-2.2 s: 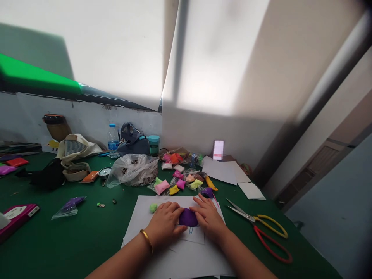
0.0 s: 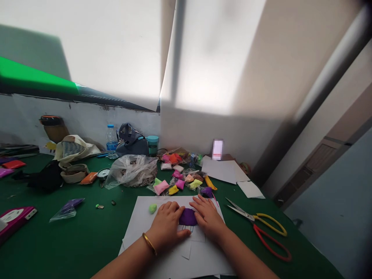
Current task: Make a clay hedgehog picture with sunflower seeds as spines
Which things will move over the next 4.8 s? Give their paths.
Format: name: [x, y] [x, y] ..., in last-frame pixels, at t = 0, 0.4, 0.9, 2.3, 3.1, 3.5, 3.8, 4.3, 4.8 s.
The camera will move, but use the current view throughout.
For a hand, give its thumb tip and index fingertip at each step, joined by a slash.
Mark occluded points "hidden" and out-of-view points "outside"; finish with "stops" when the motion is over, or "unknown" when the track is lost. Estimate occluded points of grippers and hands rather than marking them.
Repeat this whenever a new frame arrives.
right hand: [196, 215]/[188, 206] [199, 210]/[192, 208] [196, 215]/[188, 208] [199, 218]/[192, 217] [200, 221]/[192, 221] [200, 222]/[192, 222] [201, 221]/[192, 220] [200, 222]/[192, 222] [199, 225]/[190, 225]

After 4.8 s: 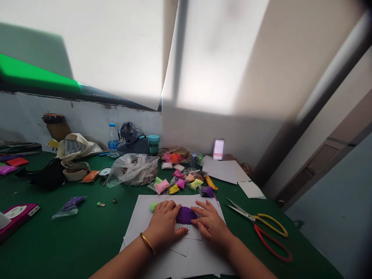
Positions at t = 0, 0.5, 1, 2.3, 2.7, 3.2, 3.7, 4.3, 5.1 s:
paper card with purple clay hedgehog: [184, 219] [184, 219] [184, 219] [184, 218] [184, 218] [184, 218] [184, 218] [185, 216] [180, 228]
left hand: [187, 232]/[183, 207] [187, 232]/[183, 207] [187, 232]/[182, 207] [186, 231]/[183, 207] [187, 230]/[183, 207] [187, 232]/[183, 208] [183, 231]/[180, 200] [184, 221]/[182, 199] [183, 209]/[181, 213]
right hand: [200, 224]/[191, 224] [200, 226]/[190, 226] [202, 223]/[193, 222] [198, 228]/[187, 225] [193, 230]/[183, 225] [185, 220]/[179, 222] [198, 207]/[192, 198] [197, 206]/[194, 195] [192, 207]/[187, 209]

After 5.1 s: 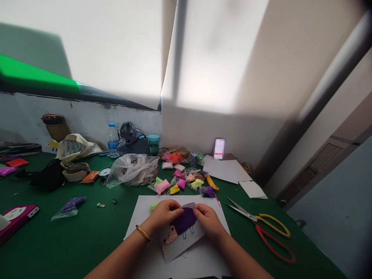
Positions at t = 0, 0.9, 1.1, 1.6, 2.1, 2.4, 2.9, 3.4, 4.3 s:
left hand: [184, 210]/[182, 213] [185, 213]/[181, 216] [186, 213]/[182, 217] [189, 211]/[183, 217] [187, 212]/[181, 218] [184, 212]/[178, 217] [185, 213]/[180, 220] [187, 217]/[182, 223] [186, 216]/[184, 221]
right hand: [192, 208]/[188, 210] [190, 212]/[186, 216] [190, 211]/[188, 218] [190, 210]/[192, 218] [191, 209]/[193, 218] [189, 214]/[192, 220] [188, 219]/[188, 221] [188, 222]/[189, 225] [189, 220]/[187, 222]

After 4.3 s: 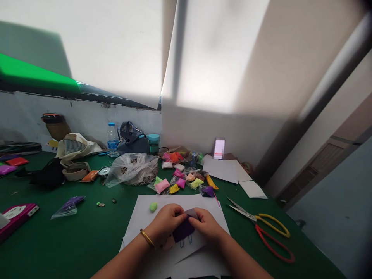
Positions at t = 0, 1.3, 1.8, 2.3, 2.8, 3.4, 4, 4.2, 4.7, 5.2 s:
paper card with purple clay hedgehog: [181, 235] [190, 216] stops
left hand: [186, 216]/[183, 221] [205, 278]/[206, 245] outside/[205, 244] outside/[205, 244] outside/[205, 244] outside/[205, 243] outside/[204, 246] outside/[203, 246] outside/[203, 248] outside/[203, 248]
right hand: [188, 219]/[187, 221] [203, 206]/[201, 198] [202, 220]/[200, 200] [199, 221]/[198, 198] [199, 220]/[198, 198] [196, 220]/[196, 198] [192, 219]/[191, 197] [191, 219]/[190, 197] [188, 214]/[187, 195] [195, 220]/[184, 217]

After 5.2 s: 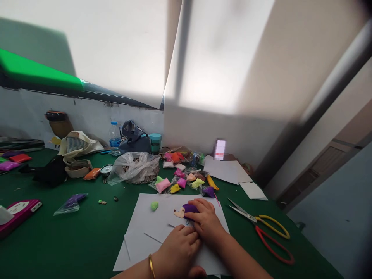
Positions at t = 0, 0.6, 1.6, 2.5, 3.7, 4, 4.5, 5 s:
right hand: [196, 220]/[184, 216] [194, 220]/[183, 215] [197, 206]/[188, 201] [204, 208]/[195, 206] [210, 227]/[199, 223] [204, 222]/[199, 207] [200, 219]/[197, 198] [196, 217]/[195, 196]

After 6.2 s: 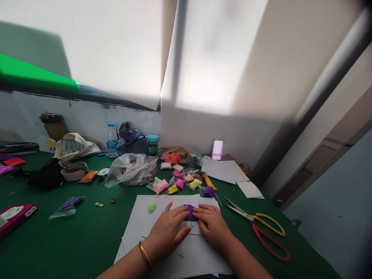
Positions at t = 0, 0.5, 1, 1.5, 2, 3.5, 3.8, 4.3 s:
left hand: [190, 232]/[192, 215] [191, 244]/[190, 219] [189, 237]/[189, 218] [166, 204]/[172, 200] [170, 218]/[181, 207] [151, 193]/[154, 192] [157, 197]/[158, 199] [160, 201]/[161, 201]
right hand: [201, 221]/[191, 215] [198, 223]/[188, 213] [190, 229]/[184, 216] [189, 229]/[183, 216] [187, 233]/[184, 212] [177, 194]/[173, 185] [173, 192]/[173, 189] [180, 192]/[178, 193]

